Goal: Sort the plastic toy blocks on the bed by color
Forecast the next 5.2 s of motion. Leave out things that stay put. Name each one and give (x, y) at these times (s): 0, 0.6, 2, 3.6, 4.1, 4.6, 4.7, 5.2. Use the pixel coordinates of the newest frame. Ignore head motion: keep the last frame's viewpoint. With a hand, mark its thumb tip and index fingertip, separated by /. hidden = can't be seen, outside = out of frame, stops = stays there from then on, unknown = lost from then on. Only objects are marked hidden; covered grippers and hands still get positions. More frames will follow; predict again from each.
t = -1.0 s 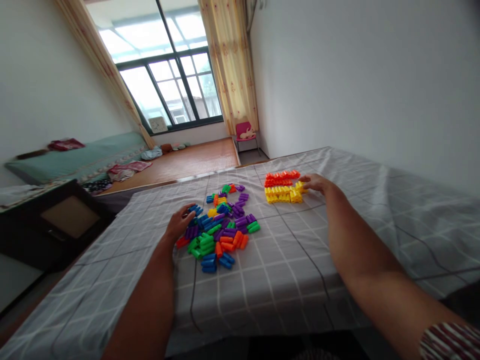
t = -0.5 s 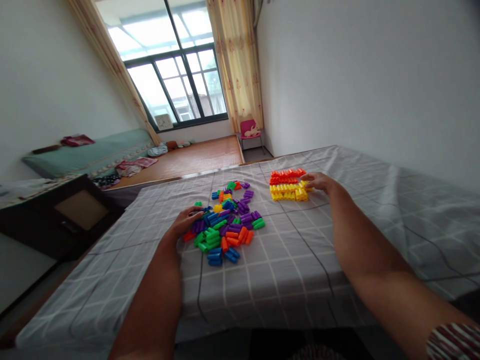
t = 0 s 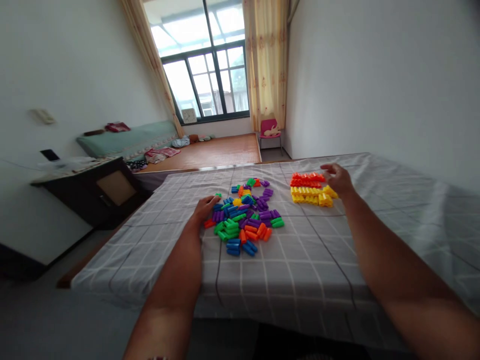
yellow toy block: (245, 193) (239, 202) (264, 186) hidden hidden hidden hidden hidden
yellow toy block: hidden hidden (247, 192) (247, 192) (247, 192) (246, 191) (246, 189) (308, 175)
right hand: (321, 174)/(318, 169) (238, 204)/(233, 204) (267, 185)/(269, 184) (343, 196)/(348, 202) (294, 182)/(293, 182) (243, 197)/(248, 191) (246, 194)/(250, 191) (306, 178)/(303, 175)

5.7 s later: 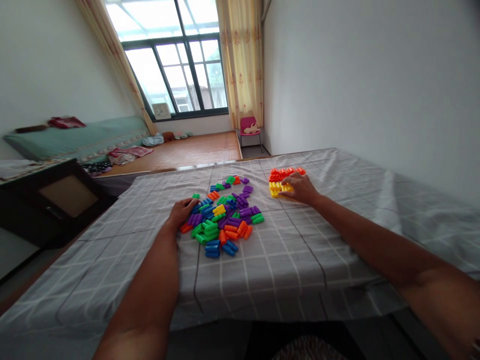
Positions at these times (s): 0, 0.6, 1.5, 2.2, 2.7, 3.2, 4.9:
yellow toy block: (219, 210) (219, 210) (265, 186) (275, 186) hidden hidden hidden
right hand: (281, 194)/(283, 185) (281, 193)/(281, 187) (264, 188)/(263, 183) (279, 196)/(278, 189) (230, 233)/(221, 221) (223, 204)/(217, 200) (349, 169)/(340, 168)

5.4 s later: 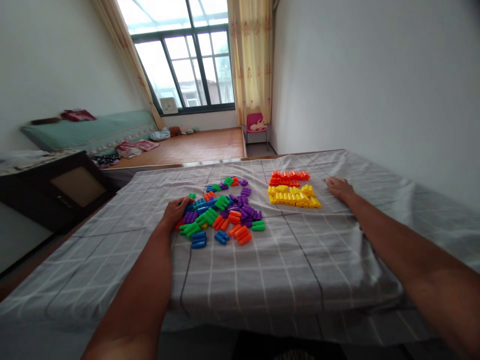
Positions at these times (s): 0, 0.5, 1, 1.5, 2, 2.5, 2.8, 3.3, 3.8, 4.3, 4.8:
purple toy block: hidden hidden hidden (250, 219) (247, 215) (305, 190) (330, 179) stops
purple toy block: hidden hidden hidden hidden hidden (246, 192) (246, 192) (246, 192) (243, 199) (261, 183) (332, 178)
right hand: (326, 181)/(324, 180) (316, 176)/(314, 171) (244, 220)/(237, 216) (252, 203)/(249, 202) (245, 222)/(241, 218) unknown

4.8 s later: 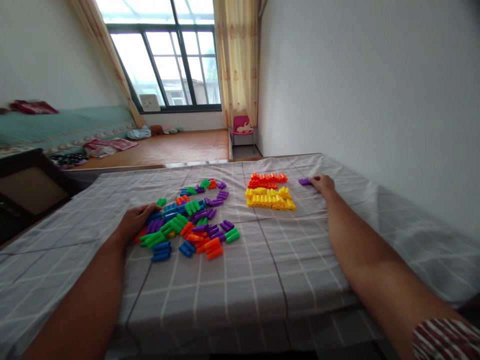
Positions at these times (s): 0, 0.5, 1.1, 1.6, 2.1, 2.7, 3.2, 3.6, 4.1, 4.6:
purple toy block: (223, 195) (223, 195) (223, 195) (222, 192) (298, 167) (305, 180) hidden hidden hidden (310, 185)
right hand: (311, 179)/(314, 180) (312, 179)/(313, 180) (258, 181)/(254, 177) (224, 198)/(221, 192) (298, 165)/(298, 160) (298, 177)/(297, 173) (298, 182)/(295, 174) (298, 184)/(297, 175) (295, 184)/(292, 179) (259, 180)/(255, 174)

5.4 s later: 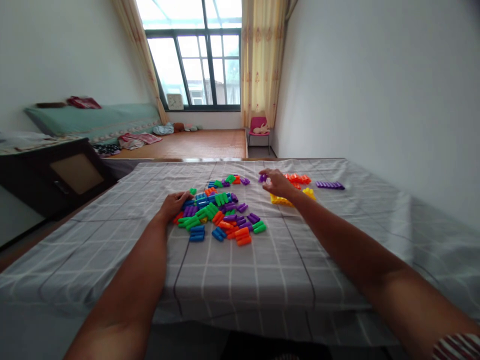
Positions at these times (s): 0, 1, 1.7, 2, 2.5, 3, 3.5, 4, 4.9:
purple toy block: (263, 178) (319, 183) (319, 184) (319, 184) (319, 184) hidden hidden hidden hidden
purple toy block: hidden (234, 199) (234, 199) (235, 200) (264, 187) (297, 189) (324, 191) stops
purple toy block: hidden hidden hidden hidden (253, 218) (253, 218) (253, 218) (253, 218) (274, 188)
right hand: (265, 185)/(259, 177) (325, 185)/(320, 180) (235, 209)/(235, 202) (234, 206)/(232, 199) (269, 185)/(263, 184) unknown

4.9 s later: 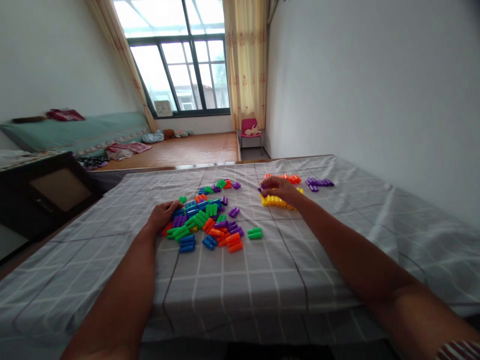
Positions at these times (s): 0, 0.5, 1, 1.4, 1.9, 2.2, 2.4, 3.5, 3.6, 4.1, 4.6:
purple toy block: (263, 190) (322, 187) stops
purple toy block: (234, 212) (234, 212) (234, 212) (235, 211) (291, 171) (329, 182) (330, 189) (326, 189) stops
purple toy block: (224, 201) (224, 201) (224, 201) (224, 201) (224, 201) (224, 201) (224, 201) (225, 200) (225, 200) (310, 168) (334, 188)
right hand: (265, 194)/(264, 187) (321, 185)/(325, 185) (296, 175)/(295, 175) (232, 217)/(232, 209) (290, 179)/(289, 171) (329, 187)/(328, 182) (335, 193)/(329, 186) (229, 206)/(219, 199) (227, 208)/(218, 201) (307, 173)/(311, 168) (336, 192)/(333, 186)

